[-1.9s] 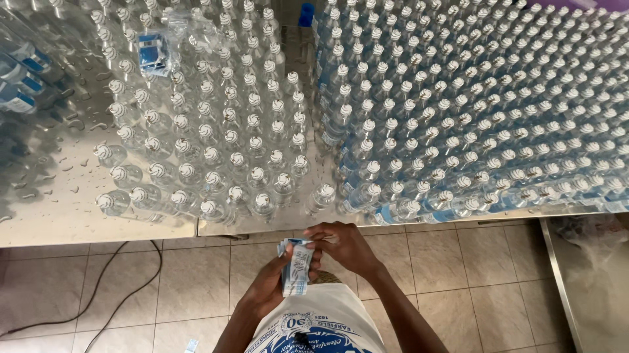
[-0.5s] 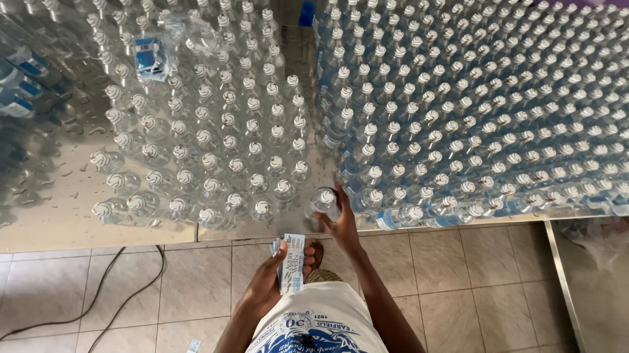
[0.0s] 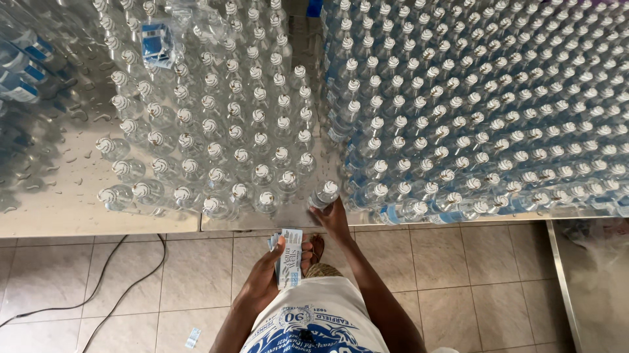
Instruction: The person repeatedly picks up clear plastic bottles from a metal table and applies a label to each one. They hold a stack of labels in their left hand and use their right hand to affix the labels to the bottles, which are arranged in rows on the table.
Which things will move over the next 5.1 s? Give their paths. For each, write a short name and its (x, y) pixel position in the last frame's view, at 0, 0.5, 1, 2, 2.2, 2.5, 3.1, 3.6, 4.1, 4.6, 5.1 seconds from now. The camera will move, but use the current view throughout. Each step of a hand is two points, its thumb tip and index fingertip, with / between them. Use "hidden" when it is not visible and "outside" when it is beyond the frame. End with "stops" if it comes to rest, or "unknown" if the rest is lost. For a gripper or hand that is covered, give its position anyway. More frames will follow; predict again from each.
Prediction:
stack of blue and white labels: (289, 257) (291, 252) (292, 248) (301, 255) (302, 260) (295, 256) (295, 249) (291, 256) (286, 261) (290, 258) (287, 256)
clear white-capped bottle: (324, 195) (322, 190) (338, 129) (346, 133) stops
clear white-capped bottle: (304, 164) (304, 164) (304, 164) (304, 164) (304, 164) (304, 164) (314, 188) (318, 189) (317, 193) (320, 184) (340, 157)
blue and white label sleeve: (317, 203) (316, 198) (323, 181) (335, 147) (335, 147) (335, 147) (335, 147) (335, 147) (335, 147) (335, 147) hidden
blue and white label sleeve: hidden hidden hidden hidden (307, 249) (303, 239) (316, 195) (313, 199) (311, 201) (316, 189) hidden
left hand: (285, 246)/(309, 249) (285, 241)/(311, 246) (287, 236)/(313, 238) (299, 243)/(318, 249) (303, 247)/(321, 252) (291, 239)/(317, 243) (292, 235)/(316, 236) (286, 241)/(310, 241) (282, 248)/(304, 249) (286, 245)/(309, 245) (282, 243)/(306, 241)
right hand: (308, 212)/(324, 189) (320, 201)/(320, 171) (348, 142)/(338, 123) (315, 246)/(316, 220) (315, 248)/(310, 231) (322, 230)/(320, 216) (335, 208)/(334, 192) (305, 210)/(332, 175) (300, 210)/(321, 186) (311, 191)/(327, 162) (343, 167)/(336, 139)

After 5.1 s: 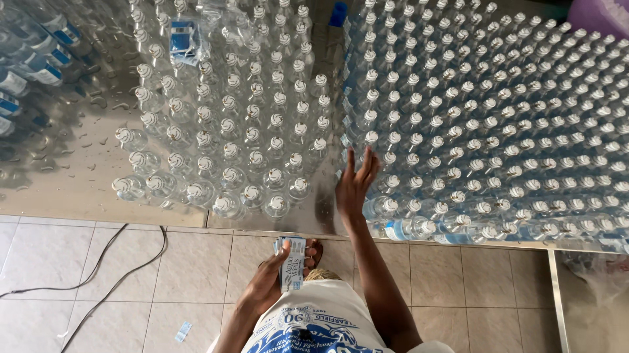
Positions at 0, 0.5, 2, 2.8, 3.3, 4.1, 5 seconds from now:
stack of blue and white labels: (292, 263) (289, 265) (300, 250) (289, 260) (285, 262) stops
clear white-capped bottle: (317, 149) (323, 162) (327, 191) (325, 192) (325, 191) (325, 190) (357, 188)
blue and white label sleeve: hidden hidden (329, 192) (319, 199) (317, 198) (316, 199) (341, 196)
left hand: (289, 249)/(312, 250) (286, 252)/(307, 253) (295, 239)/(322, 244) (285, 251)/(308, 250) (281, 252)/(306, 252) (276, 252)/(299, 247) (277, 248)/(301, 253)
right hand: (354, 178)/(351, 151) (312, 179)/(336, 159) (342, 191)/(342, 185) (310, 207)/(338, 180) (307, 207)/(345, 179) (312, 212)/(326, 190) (316, 209)/(349, 205)

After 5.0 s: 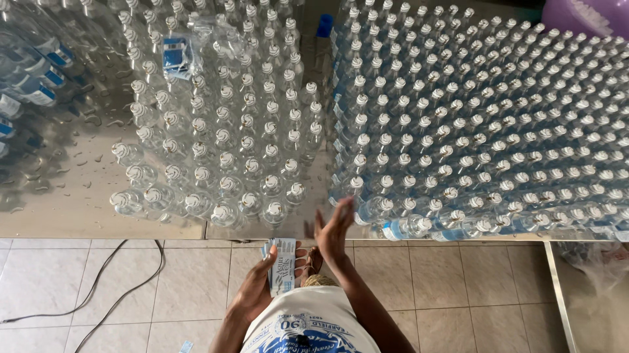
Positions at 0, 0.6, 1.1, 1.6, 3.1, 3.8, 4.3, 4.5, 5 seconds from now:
stack of blue and white labels: (282, 265) (274, 263) (272, 272) (283, 277) (296, 254) (281, 268) (276, 275) (276, 275) (282, 273)
clear white-capped bottle: (314, 132) (314, 132) (318, 170) (318, 208) (321, 206) (318, 207) (317, 207) (318, 206) (348, 213)
blue and white label sleeve: hidden hidden hidden hidden (317, 209) (312, 213) (310, 214) (311, 213) (339, 218)
left hand: (276, 253)/(301, 256) (266, 254)/(291, 253) (265, 260)/(291, 260) (280, 266)/(304, 267) (293, 245)/(315, 247) (277, 259)/(300, 260) (271, 265)/(295, 268) (271, 265)/(294, 267) (278, 263)/(301, 265)
right hand: (313, 213)/(345, 207) (312, 173)/(331, 152) (309, 188)/(330, 171) (316, 245)/(318, 239) (337, 215)/(333, 208) (301, 224)/(330, 192) (298, 224)/(321, 200) (301, 224)/(341, 203) (341, 218)/(361, 200)

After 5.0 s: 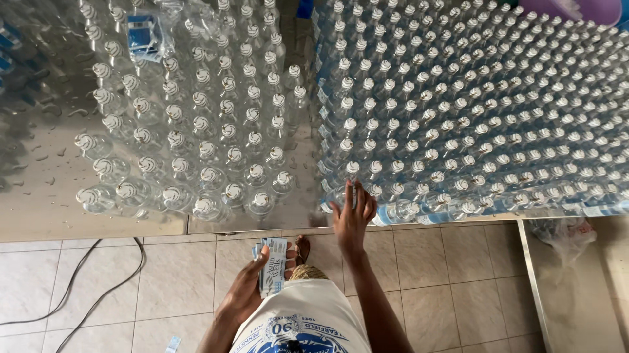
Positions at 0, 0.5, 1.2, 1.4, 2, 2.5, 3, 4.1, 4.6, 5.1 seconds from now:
stack of blue and white labels: (272, 265) (274, 266) (249, 279) (259, 276) (276, 278) (310, 280) (325, 282) (257, 257) (240, 258) (224, 267)
clear white-capped bottle: (299, 98) (299, 98) (302, 128) (307, 159) (310, 199) (310, 199) (310, 199) (314, 196) (308, 198) (308, 198)
blue and white label sleeve: hidden hidden hidden hidden hidden hidden (358, 281) (314, 198) (298, 205) (295, 206)
left hand: (268, 255)/(292, 256) (269, 256)/(293, 257) (239, 270)/(267, 267) (251, 266)/(277, 266) (272, 267)/(294, 266) (310, 265)/(327, 268) (325, 268)/(342, 265) (247, 246)/(270, 242) (232, 245)/(258, 246) (216, 253)/(245, 253)
right hand: (329, 207)/(350, 188) (301, 198)/(315, 176) (290, 144)/(317, 130) (295, 177)/(321, 159) (299, 229)/(316, 214) (319, 262)/(320, 249) (339, 265)/(337, 248) (319, 216)/(325, 197) (294, 212)/(327, 189) (291, 212)/(314, 195)

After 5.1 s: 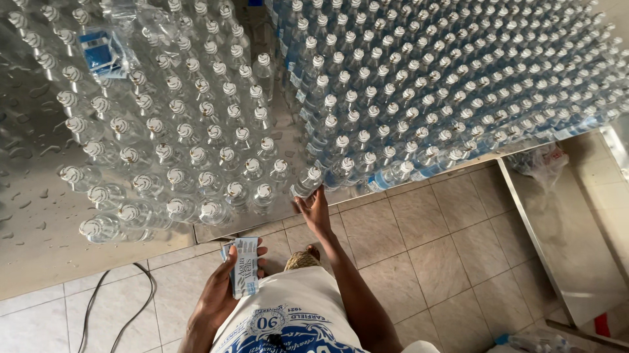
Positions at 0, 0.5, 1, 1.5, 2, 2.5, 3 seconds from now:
stack of blue and white labels: (245, 266) (260, 263) (303, 236) (360, 235) (352, 222) (365, 238) (327, 254)
clear white-capped bottle: (309, 181) (319, 179) (406, 222) (517, 181) (527, 118) (571, 100) (571, 100)
blue and white label sleeve: (301, 190) (322, 187) (406, 225) (513, 180) (520, 122) (559, 106) (559, 106)
left hand: (234, 254)/(260, 248) (252, 248)/(276, 246) (297, 218)/(319, 224) (356, 223)/(371, 227) (346, 212)/(357, 213) (358, 231)/(361, 222) (313, 248)/(327, 234)
right hand: (293, 200)/(312, 179) (299, 192)/(325, 176) (373, 237)/(390, 219) (486, 189)/(509, 182) (490, 130)/(509, 117) (525, 127)/(532, 136) (393, 152)/(398, 126)

